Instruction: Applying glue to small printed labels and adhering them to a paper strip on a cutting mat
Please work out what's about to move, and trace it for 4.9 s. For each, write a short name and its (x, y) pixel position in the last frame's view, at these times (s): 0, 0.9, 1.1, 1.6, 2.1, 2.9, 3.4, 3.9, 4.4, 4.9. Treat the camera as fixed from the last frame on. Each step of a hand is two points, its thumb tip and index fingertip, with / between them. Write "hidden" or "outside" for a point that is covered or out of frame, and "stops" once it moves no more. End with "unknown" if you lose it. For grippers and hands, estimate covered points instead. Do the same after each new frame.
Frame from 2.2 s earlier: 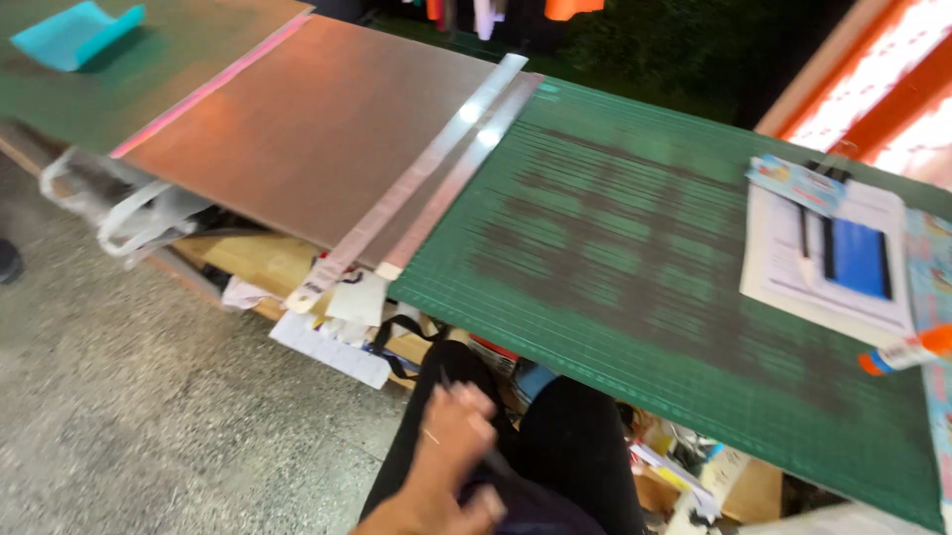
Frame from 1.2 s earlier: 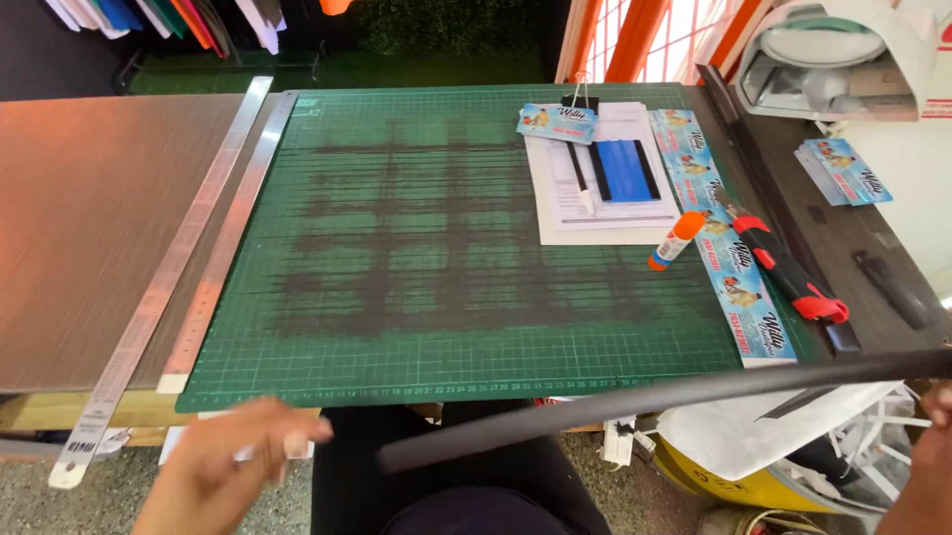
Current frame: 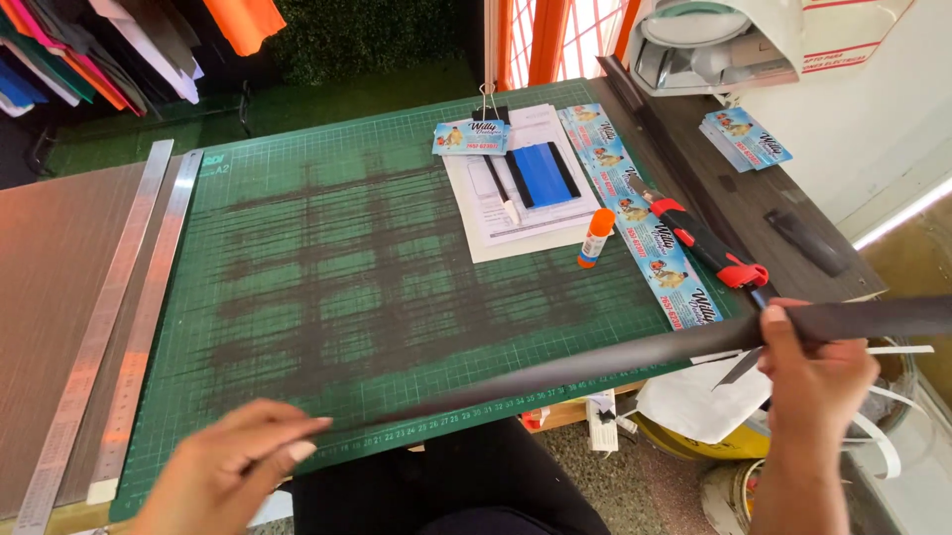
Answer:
long dark strip: (654, 351) (545, 327) (500, 338) (76, 467) stops
glue stick: (593, 244) (593, 244) (593, 244) (590, 242) (451, 488) (456, 382) (557, 312) (240, 377) (224, 407) (225, 407)
orange glue cap: (602, 223) (602, 223) (602, 223) (600, 226) (413, 477) (290, 312) (432, 280) stops
left hand: (304, 449)/(331, 425) (278, 408)/(262, 388) (400, 463)/(383, 401) (475, 467)/(436, 380) (411, 500)/(430, 445) (306, 319)/(301, 306) (437, 313)/(427, 267) (377, 459)/(358, 414) (389, 443)/(364, 380) (389, 447)/(362, 379)
right hand: (773, 308)/(779, 303) (722, 273)/(815, 257) (692, 253)/(710, 234) (580, 255)/(587, 244) (441, 495)/(431, 515) (457, 402)/(444, 373) (577, 350)/(570, 305) (249, 374)/(215, 349) (235, 403)/(204, 405) (234, 401)/(205, 408)

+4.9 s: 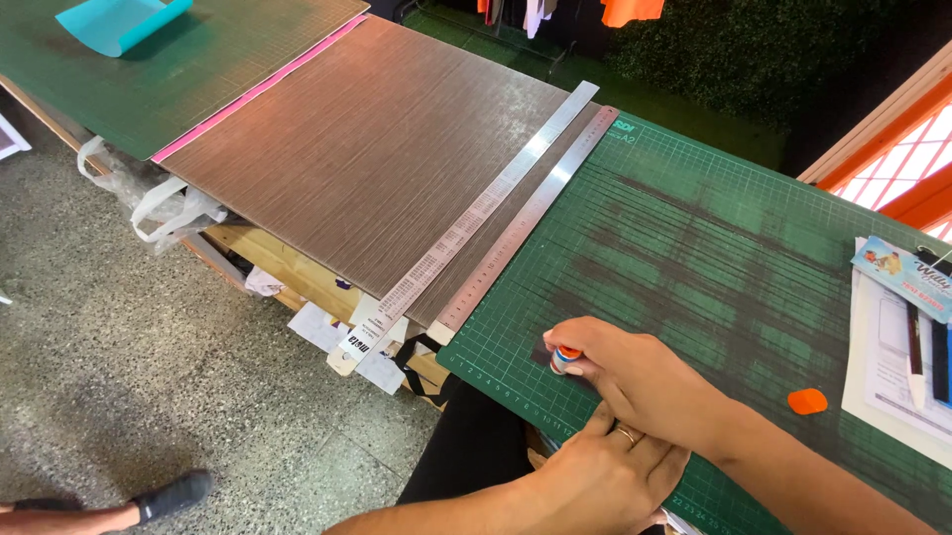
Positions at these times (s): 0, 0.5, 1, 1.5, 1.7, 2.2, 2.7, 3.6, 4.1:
glue stick: (564, 357) (546, 330) (590, 359) (580, 329) (608, 372) (610, 336) (565, 326) (617, 388) (620, 360)
left hand: (658, 507)/(690, 435) (670, 496)/(687, 440) (667, 503)/(691, 437) (664, 522)/(686, 443) (662, 518)/(684, 447) (659, 523)/(686, 445) (680, 503)/(704, 456) (673, 506)/(703, 449) (683, 497)/(696, 445)
right hand: (577, 360)/(552, 347) (566, 335)/(539, 318) (609, 364)/(583, 349) (591, 334)/(573, 316) (625, 371)/(600, 357) (620, 342)/(598, 322) (578, 332)/(559, 316) (630, 394)/(604, 374) (630, 369)/(610, 341)

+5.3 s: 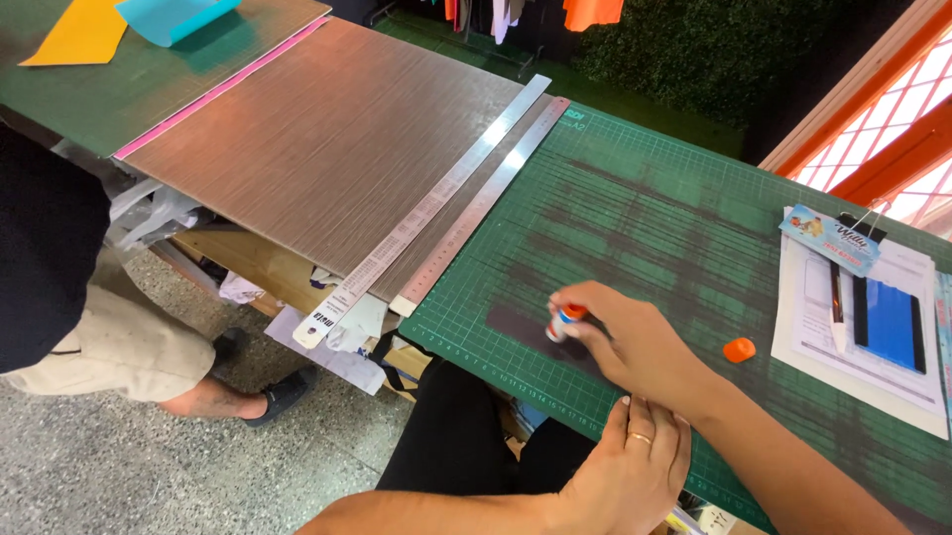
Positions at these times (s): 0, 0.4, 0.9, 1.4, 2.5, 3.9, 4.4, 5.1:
glue stick: (564, 321) (610, 361) (561, 317) (557, 344) (655, 370) (664, 385) (637, 364) (660, 377)
left hand: (674, 458)/(680, 414) (671, 461)/(677, 419) (669, 460)/(679, 417) (669, 461)/(682, 418) (717, 491)/(746, 459) (701, 500)/(744, 458) (683, 517)/(741, 458) (703, 510)/(740, 460)
right hand: (569, 323)/(557, 308) (629, 364)/(602, 346) (573, 325)/(556, 305) (563, 346)/(545, 333) (680, 373)/(650, 359) (688, 385)/(652, 370) (657, 369)/(630, 347) (684, 386)/(653, 361)

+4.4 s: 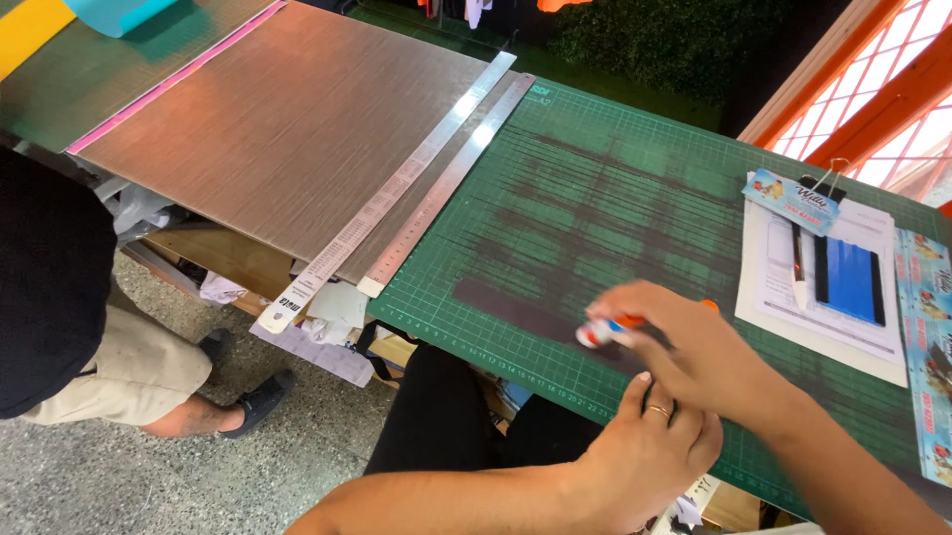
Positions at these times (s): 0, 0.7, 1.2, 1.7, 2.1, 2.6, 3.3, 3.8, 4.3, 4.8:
glue stick: (605, 328) (628, 340) (542, 330) (717, 379) (686, 397) (849, 336) (636, 346) (701, 383) (662, 348) (617, 350)
left hand: (660, 477)/(713, 416) (679, 470)/(713, 419) (679, 468)/(715, 430) (711, 419)/(712, 376) (708, 428)/(714, 404) outside/(798, 523) (758, 497)/(810, 471) (765, 491)/(815, 469) (754, 474)/(795, 450) (739, 484)/(747, 479)
right hand: (625, 332)/(598, 314) (652, 347)/(621, 325) (556, 327)/(540, 322) (729, 429)/(752, 402) (700, 448)/(669, 428) (857, 367)/(920, 331) (667, 343)/(643, 344) (728, 383)/(702, 365) (696, 352)/(666, 334) (644, 344)/(629, 349)

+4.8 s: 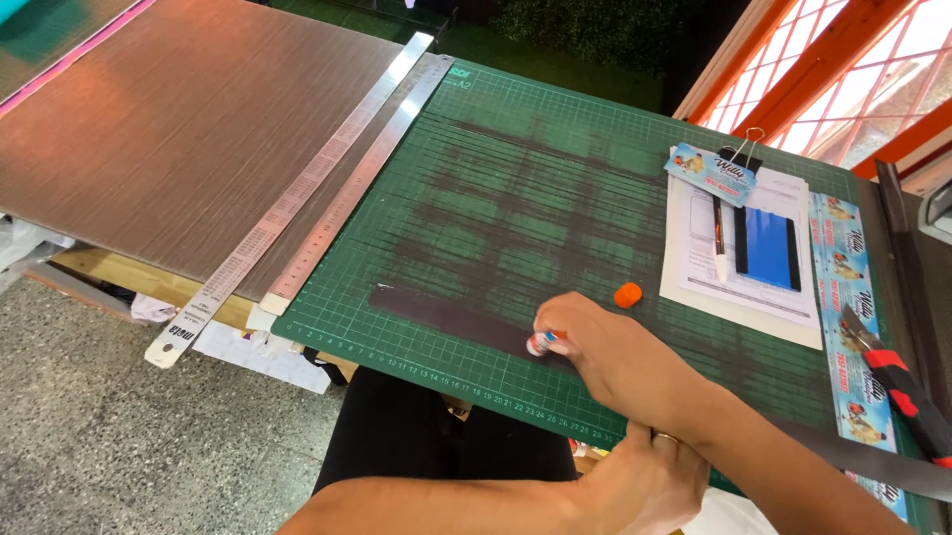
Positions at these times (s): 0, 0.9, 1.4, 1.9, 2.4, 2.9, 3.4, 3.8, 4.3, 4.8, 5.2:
glue stick: (546, 343) (613, 361) (525, 341) (668, 201) (629, 225) stops
blue printed label: (711, 174) (711, 174) (711, 174) (711, 174) (711, 174) (708, 170) (710, 175) (716, 180) (736, 371) (659, 449) (672, 476)
blue printed label: hidden hidden hidden hidden hidden hidden hidden hidden (709, 384) (625, 415) (652, 457)
left hand: (672, 463)/(680, 457) (669, 473)/(690, 444) (653, 481)/(675, 469) (691, 465)/(708, 421) (721, 459)/(728, 434) (727, 461)/(731, 437) (719, 461)/(728, 434) (720, 501)/(731, 446) (626, 417)/(689, 441) (640, 433)/(641, 415) (663, 483)/(661, 462)
right hand: (565, 338)/(552, 344) (647, 369)/(612, 356) (550, 336)/(525, 338) (651, 229)/(653, 204) (656, 241)/(667, 206) (730, 198)/(727, 217) (764, 211)/(755, 225) (758, 208)/(733, 222) (827, 394)/(809, 374) outside (702, 524)/(672, 519)

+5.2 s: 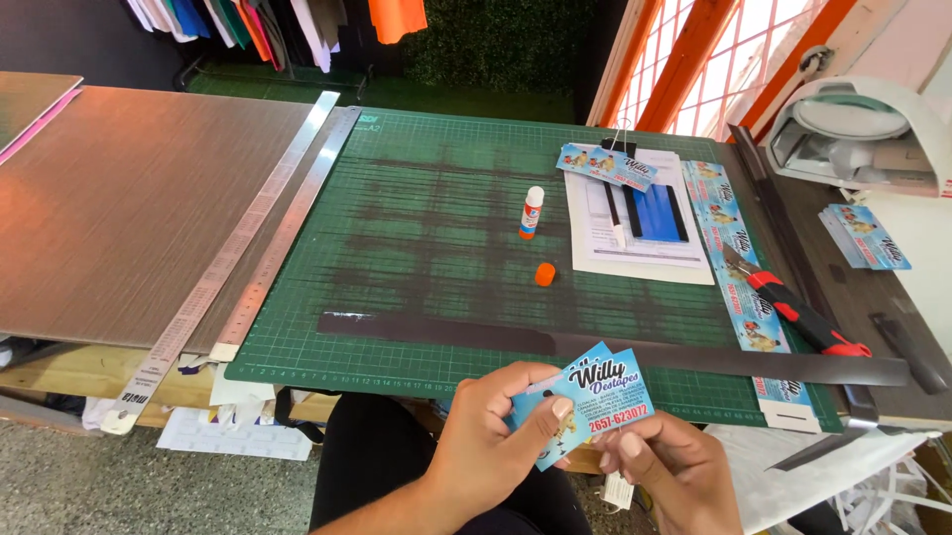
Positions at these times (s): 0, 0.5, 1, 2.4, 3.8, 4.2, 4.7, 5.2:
blue printed label: (592, 404) (595, 403) (628, 324) (617, 285) stops
blue printed label: (559, 383) (560, 381) (515, 375) (361, 321) (340, 316) (342, 317) (342, 316) (333, 309)
left hand: (567, 399)/(570, 389) (573, 407)/(567, 387) (492, 361)/(512, 356) (270, 350)/(260, 342) (330, 362)/(326, 334) (335, 358)/(329, 331) (344, 353)/(334, 333) (281, 393)/(337, 339)
right hand: (626, 439)/(607, 446) (661, 487)/(671, 442) (691, 363)/(641, 321) (386, 347)/(372, 334) (384, 348)/(366, 340) (387, 348)/(367, 340) (371, 351)/(363, 336) (320, 431)/(323, 324)

